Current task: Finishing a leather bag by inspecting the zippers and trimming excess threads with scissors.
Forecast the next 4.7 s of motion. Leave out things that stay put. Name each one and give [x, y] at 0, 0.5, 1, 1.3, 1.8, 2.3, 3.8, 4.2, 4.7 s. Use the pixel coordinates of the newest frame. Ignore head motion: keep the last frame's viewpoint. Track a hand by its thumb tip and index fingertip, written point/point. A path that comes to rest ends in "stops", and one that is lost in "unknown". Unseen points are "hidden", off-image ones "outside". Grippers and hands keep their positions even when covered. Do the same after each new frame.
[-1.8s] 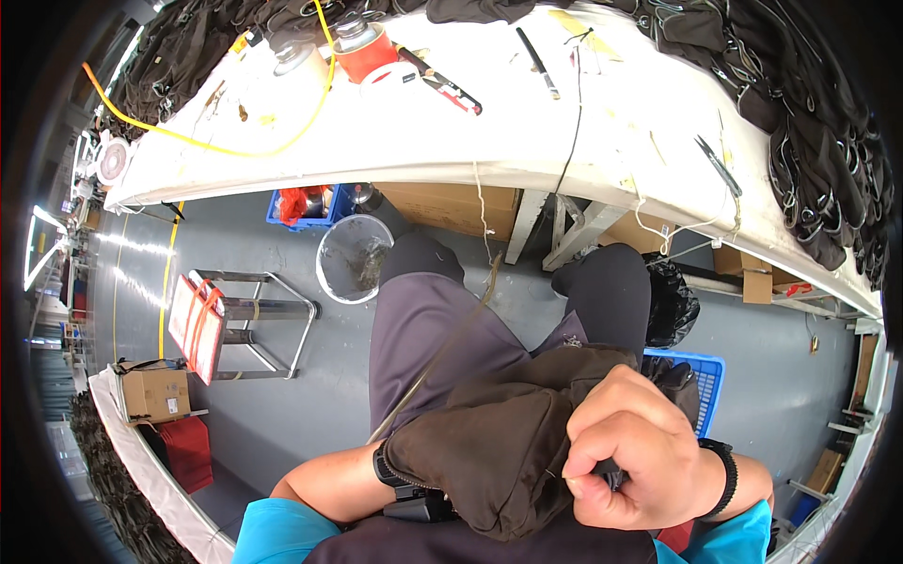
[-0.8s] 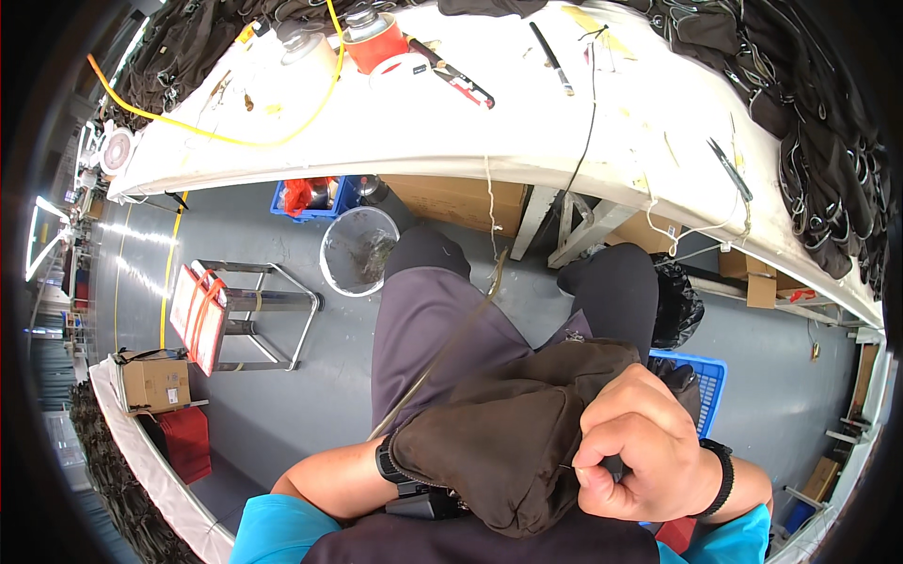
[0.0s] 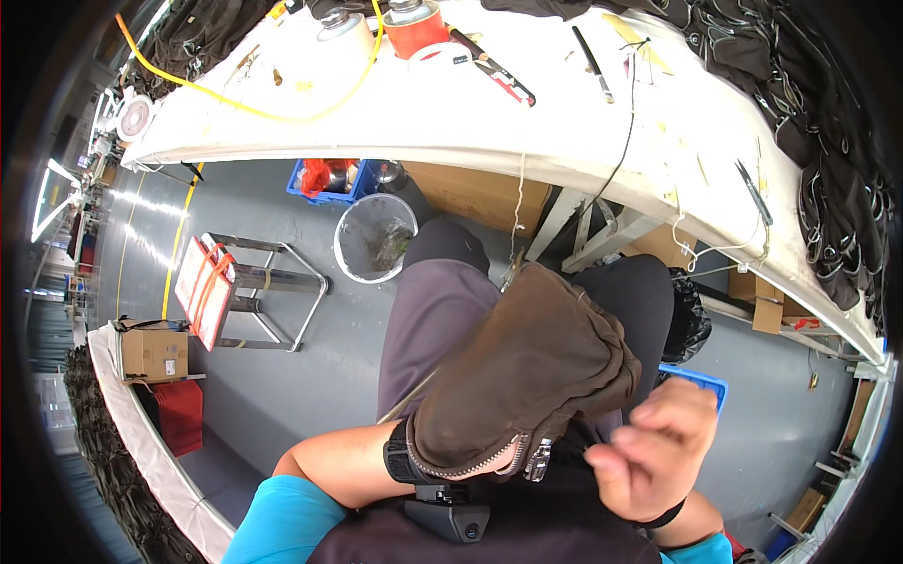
dark brown zippered bag: [525, 369] [525, 366] [530, 371] [529, 369] [521, 372] [526, 372] [534, 374] [540, 370] [566, 366]
left hand: [562, 408]/[608, 360] [577, 408]/[617, 363] [594, 395]/[622, 345] [589, 393]/[617, 344] [587, 390]/[619, 345] [560, 417]/[584, 352] [577, 396]/[604, 334] [552, 442]/[585, 379] [591, 379]/[600, 357]
right hand: [573, 446]/[610, 427] [567, 455]/[570, 447] [566, 433]/[573, 410] [562, 423]/[572, 403] [569, 431]/[583, 426] [552, 423]/[563, 406] [581, 394]/[613, 330] [580, 392]/[609, 341] [611, 426]/[659, 364]

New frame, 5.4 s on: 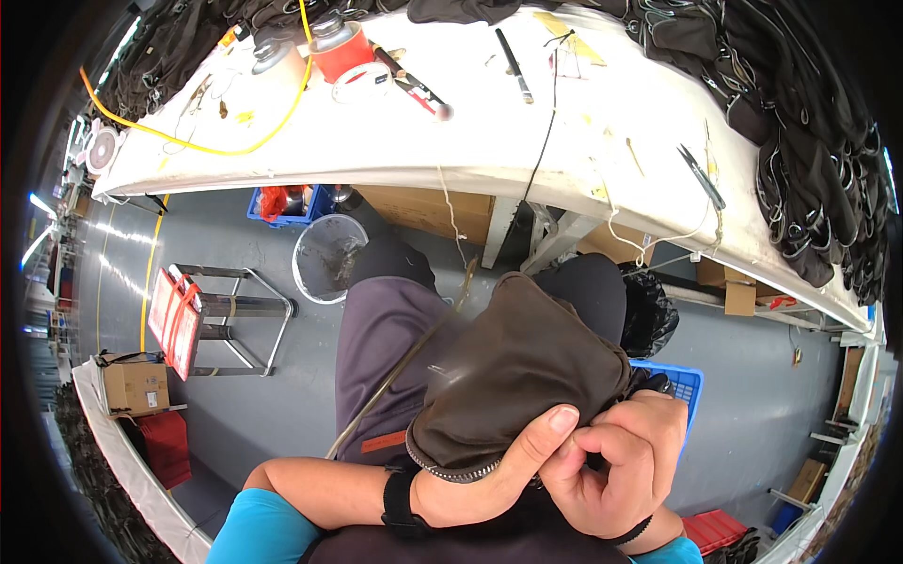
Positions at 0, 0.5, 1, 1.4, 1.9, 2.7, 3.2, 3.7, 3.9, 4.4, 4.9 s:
dark brown zippered bag: [522, 374] [530, 370] [517, 358] [514, 353] [524, 355] [536, 361] [534, 358] [534, 362] [535, 362] [536, 358] [515, 361]
metal thread snips: [701, 176] [701, 176] [701, 176] [699, 164] [712, 248] [638, 421] [627, 425] [625, 427] [625, 425] [622, 422] [629, 400]
left hand: [563, 414]/[571, 409] [571, 410]/[579, 406] [548, 392]/[556, 365] [547, 380]/[555, 343] [560, 369]/[565, 354] [587, 385]/[584, 386] [587, 387]/[580, 390] [589, 392]/[588, 380] [592, 392]/[591, 381] [582, 377]/[580, 368] [541, 401]/[550, 361]
right hand: [570, 426]/[579, 431] [571, 427]/[595, 432] [717, 270]/[717, 260] [707, 180]/[706, 167] [724, 257]/[707, 248] [626, 438]/[653, 401] [619, 442]/[648, 408] [619, 443]/[649, 404] [623, 437]/[646, 406] [607, 434]/[638, 399] [569, 448]/[615, 363]

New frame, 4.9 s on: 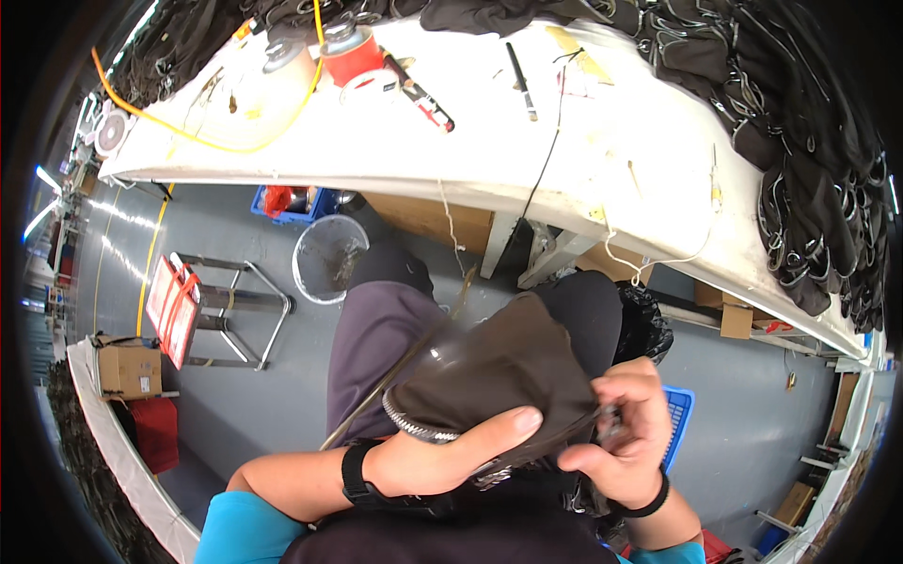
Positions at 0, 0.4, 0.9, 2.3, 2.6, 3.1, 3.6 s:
dark brown zippered bag: [501, 378] [481, 383] [475, 380] [480, 396] [490, 394] [513, 411] [530, 466]
metal thread snips: [610, 423] [512, 492] [582, 453] [551, 499] [611, 456] [650, 424] [608, 483]
left hand: [523, 419]/[536, 380] [457, 425]/[487, 375] [467, 423]/[471, 357] [498, 499]/[516, 470] [508, 478]/[527, 451] [522, 489]/[548, 442] [491, 487]/[543, 449]
right hand: [548, 465]/[599, 386] [478, 464]/[507, 440] [535, 439]/[539, 412] [569, 453]/[574, 433] [568, 450]/[583, 437] [600, 482]/[595, 389] [528, 514]/[549, 414]

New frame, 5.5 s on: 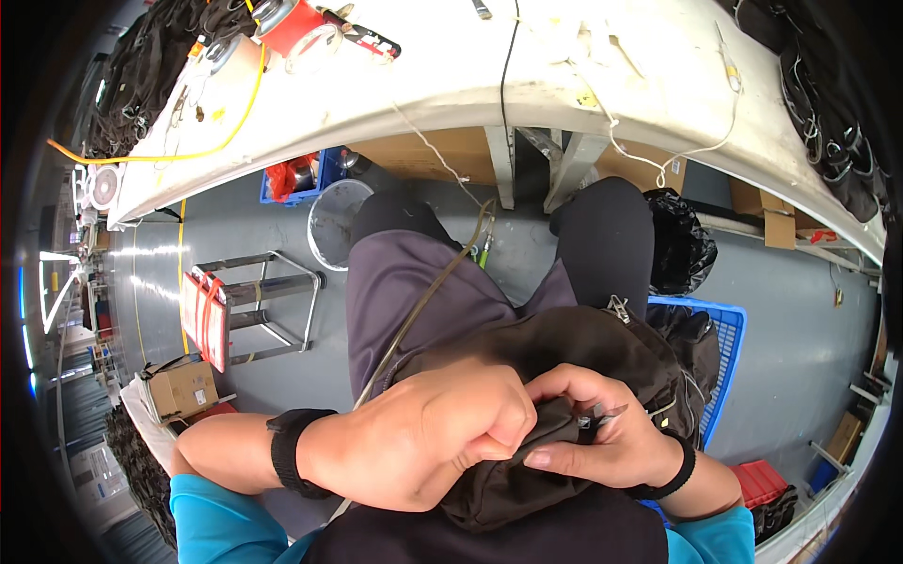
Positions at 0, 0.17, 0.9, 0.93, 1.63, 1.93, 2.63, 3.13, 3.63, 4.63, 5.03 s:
dark brown zippered bag: [564, 395] [564, 390] [545, 398] [544, 400] [461, 369] [511, 351] [484, 291] [491, 301] [497, 299] [486, 286] [501, 288]
metal thread snips: [600, 419] [603, 412] [701, 369] [701, 371] [783, 368] [709, 404] [691, 55] stops
pale-handled awl on a string: [729, 65] [729, 65] [729, 65] [729, 65] [729, 65] [729, 65] [735, 72] [866, 265] [619, 473] [697, 472] [663, 480]
left hand: [508, 439]/[502, 441] [506, 444]/[489, 431] [440, 448]/[471, 407] [451, 452]/[485, 412] [458, 428]/[512, 332] [508, 394]/[543, 295] [472, 301]/[529, 268] [498, 281]/[542, 284] [510, 301]/[552, 266] [517, 316]/[541, 272] [506, 293]/[547, 282]
right hand: [522, 461]/[508, 403] [527, 458]/[511, 396] [662, 413]/[642, 363] [663, 415]/[645, 365] [681, 323]/[695, 278] [618, 392]/[645, 317] [745, 74]/[729, 57] [860, 228]/[841, 180] [568, 458]/[589, 462] [599, 433]/[618, 408] [599, 442]/[619, 413]

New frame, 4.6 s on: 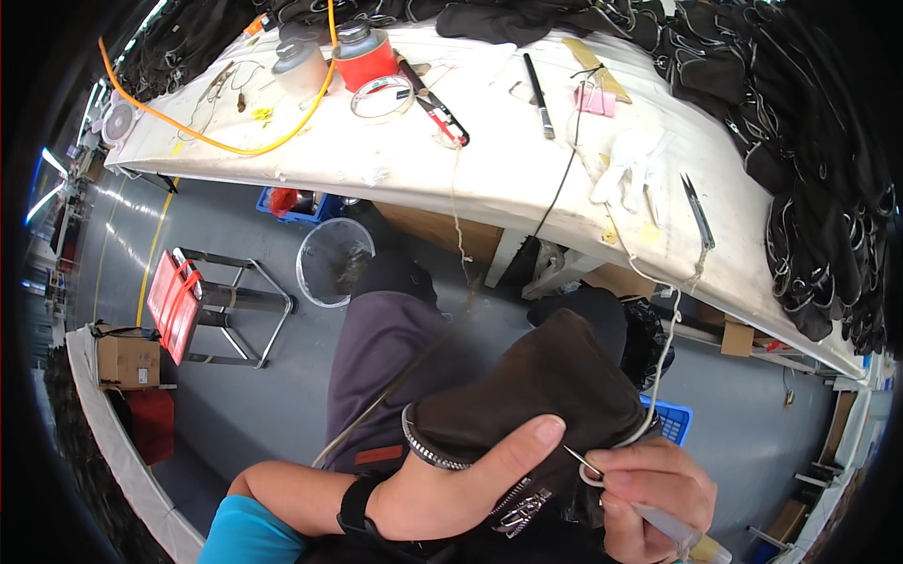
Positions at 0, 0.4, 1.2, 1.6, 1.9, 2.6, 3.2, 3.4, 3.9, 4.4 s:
dark brown zippered bag: [529, 395] [532, 394] [524, 394] [515, 382] [509, 381] [537, 404] [550, 392] [553, 373] [517, 405] [527, 442]
pale-handled awl on a string: [656, 516] [634, 522] [650, 527] [756, 251] [736, 234] stops
left hand: [552, 420]/[566, 390] [541, 401]/[561, 394] [528, 391]/[544, 393] [516, 387]/[535, 355] [475, 351]/[512, 334] [516, 348]/[526, 365] [440, 426]/[457, 359] [494, 498]/[480, 397] [517, 479]/[525, 430] [523, 528]/[544, 503]
right hand: [595, 495]/[612, 480] [593, 501]/[609, 484] [612, 492]/[636, 482] [749, 237]/[748, 221] [769, 244]/[769, 223] [600, 420]/[591, 422] [635, 434]/[618, 391] [622, 448]/[620, 390] [540, 507]/[562, 453] [534, 549]/[570, 484]

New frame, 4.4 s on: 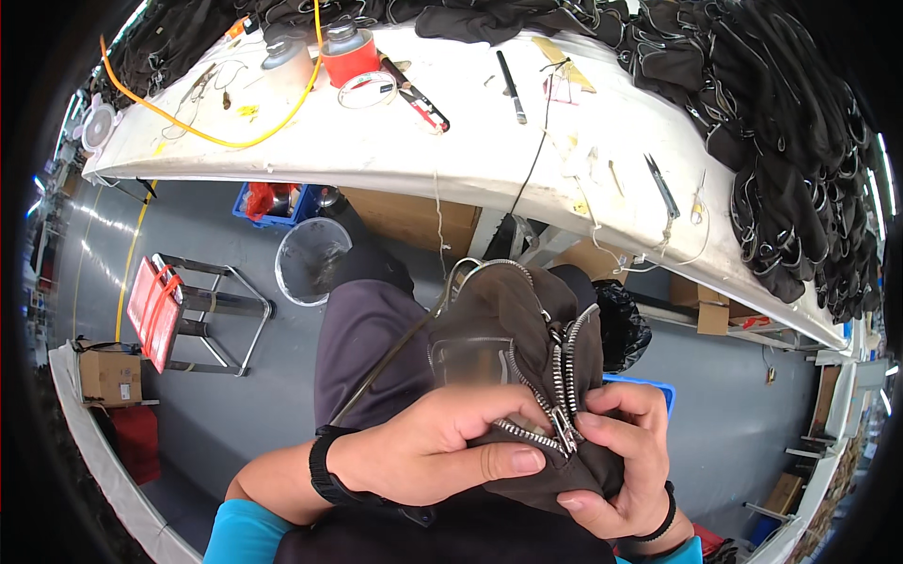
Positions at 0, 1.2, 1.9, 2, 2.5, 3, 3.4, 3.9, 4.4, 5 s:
dark brown zippered bag: [522, 381] [566, 392] [555, 420] [533, 409] [546, 403] [523, 392] [507, 385] [514, 385] [513, 386] [507, 388]
pale-handled awl on a string: [697, 203] [697, 203] [697, 203] [697, 203] [697, 203] [696, 191] [739, 287] [669, 392] [671, 392] [646, 471]
left hand: [533, 466]/[548, 442] [527, 394]/[514, 364] [565, 417]/[539, 377] [537, 430]/[523, 383] [529, 455]/[542, 382] [540, 437]/[556, 397] [534, 452]/[551, 411] [537, 451]/[551, 410] [529, 446]/[543, 412] [529, 451]/[542, 427]
right hand: [545, 498]/[570, 418] [716, 371]/[703, 361] [681, 372]/[659, 363] [659, 385]/[640, 378] [587, 419]/[593, 411] [709, 209]/[696, 186] [769, 274]/[761, 269] [680, 388]/[682, 382] [654, 410]/[639, 397] [559, 472]/[600, 451]

